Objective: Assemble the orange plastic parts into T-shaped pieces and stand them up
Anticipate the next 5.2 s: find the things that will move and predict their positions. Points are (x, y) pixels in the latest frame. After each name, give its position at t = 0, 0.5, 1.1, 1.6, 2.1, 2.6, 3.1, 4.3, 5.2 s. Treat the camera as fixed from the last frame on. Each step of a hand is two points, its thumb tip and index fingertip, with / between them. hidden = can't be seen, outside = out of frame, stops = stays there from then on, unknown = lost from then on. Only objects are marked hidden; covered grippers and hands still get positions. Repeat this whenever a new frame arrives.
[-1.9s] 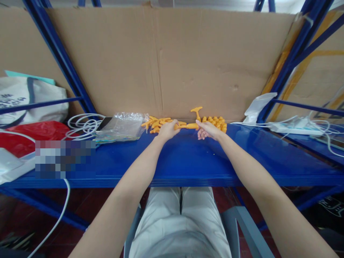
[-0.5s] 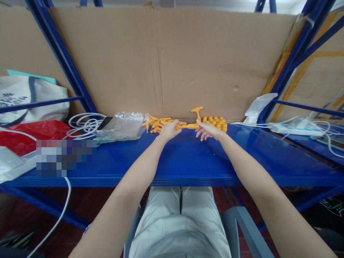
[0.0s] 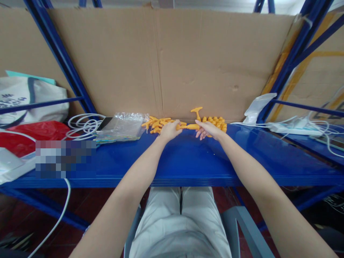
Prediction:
orange T-shaped corkscrew with base: (188, 127) (188, 128) (188, 129) (187, 129) (192, 120) (197, 116) (194, 116) stops
left hand: (180, 129)/(179, 125) (180, 129)/(179, 126) (180, 130)/(179, 126) (182, 132)/(185, 124) (180, 129)/(182, 119) (178, 129)/(180, 128) (178, 130)/(180, 131) (177, 133)/(180, 130) (177, 134)/(179, 136)
right hand: (194, 118)/(193, 130) (194, 119)/(193, 131) (193, 120)/(195, 125) (190, 135)/(184, 135) (194, 126)/(188, 124) (198, 117)/(193, 115) (190, 119)/(189, 118) (197, 120)/(195, 120) (199, 128)/(198, 128)

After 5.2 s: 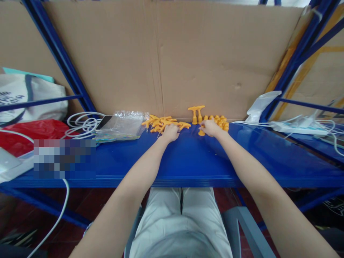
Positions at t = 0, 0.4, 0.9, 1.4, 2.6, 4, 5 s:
orange T-handle with metal screw: (178, 128) (185, 130) (185, 134) (184, 132) (181, 125) stops
orange bell-shaped plastic base: (202, 132) (199, 132) (199, 130) (202, 129) (195, 126) stops
left hand: (178, 133)/(179, 135) (184, 131)/(188, 133) (182, 134)/(186, 132) (182, 133)/(183, 133) (179, 131)/(179, 124) stops
right hand: (200, 127)/(199, 127) (196, 130)/(198, 128) (199, 133)/(198, 129) (204, 129)/(200, 126) (196, 129)/(193, 123) (193, 124)/(195, 127) (193, 123)/(195, 129)

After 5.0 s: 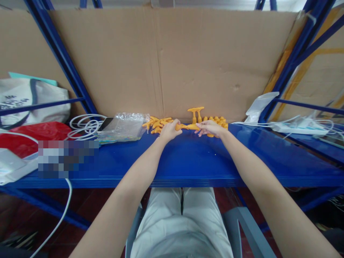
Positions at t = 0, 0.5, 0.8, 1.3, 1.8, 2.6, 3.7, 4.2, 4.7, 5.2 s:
orange T-handle with metal screw: (181, 127) (179, 126) (179, 126) (180, 127) (180, 126) (184, 123) (188, 110) stops
orange bell-shaped plastic base: (192, 127) (192, 125) (192, 126) (193, 126) (193, 127) (191, 128) (188, 120) stops
right hand: (193, 124)/(194, 130) (193, 126)/(195, 125) (193, 127)/(196, 127) (193, 121)/(197, 131) (193, 121)/(195, 130) (193, 131)/(185, 128) (189, 117)/(187, 117) (189, 119)/(186, 118) (189, 120)/(187, 118) (194, 116)/(194, 116)

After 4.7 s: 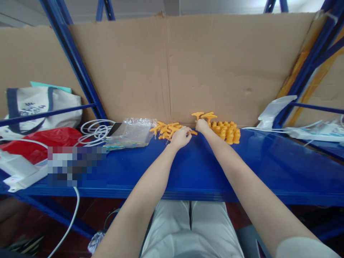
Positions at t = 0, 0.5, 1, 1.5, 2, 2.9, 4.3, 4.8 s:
left hand: (189, 134)/(192, 133) (189, 134)/(191, 132) (189, 134)/(192, 133) (189, 134)/(192, 133) (188, 134)/(192, 133) (189, 135)/(192, 135) (213, 123)/(217, 120) (212, 125)/(214, 123)
right hand: (197, 125)/(195, 122) (203, 121)/(202, 121) (203, 128)/(199, 125) (211, 121)/(209, 122) (213, 128)/(212, 124) (213, 128)/(213, 127) (221, 122)/(223, 123) (221, 124)/(219, 122)

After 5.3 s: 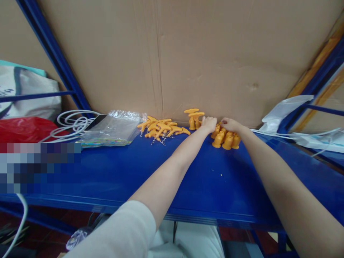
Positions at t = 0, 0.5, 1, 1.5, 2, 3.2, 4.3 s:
orange T-shaped corkscrew with base: (197, 121) (200, 128) (200, 128) (199, 133) (198, 133) (199, 132) hidden
bunch of orange plastic bases: (226, 137) (231, 142) (235, 148) (239, 149) stops
orange bell-shaped plastic base: hidden hidden hidden hidden hidden (211, 115) (195, 135)
left hand: (212, 124)/(214, 124) (218, 129)/(220, 129) (217, 131)/(220, 132) (192, 138)/(200, 137) (197, 139)/(197, 140) (178, 132)/(183, 132) (174, 123)/(165, 115)
right hand: (220, 125)/(218, 124) (227, 128)/(225, 129) (228, 131)/(226, 133) (225, 131)/(224, 132) (220, 132)/(223, 130) (203, 116)/(208, 119) (192, 139)/(191, 134)

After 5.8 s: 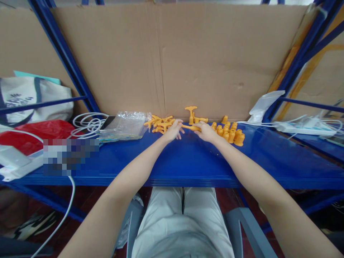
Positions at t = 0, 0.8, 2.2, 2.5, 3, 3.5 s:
right hand: (194, 130)/(189, 127) (195, 130)/(193, 121) (194, 120)/(197, 128) (192, 124)/(196, 126) (197, 117)/(197, 132) (188, 132)/(186, 131)

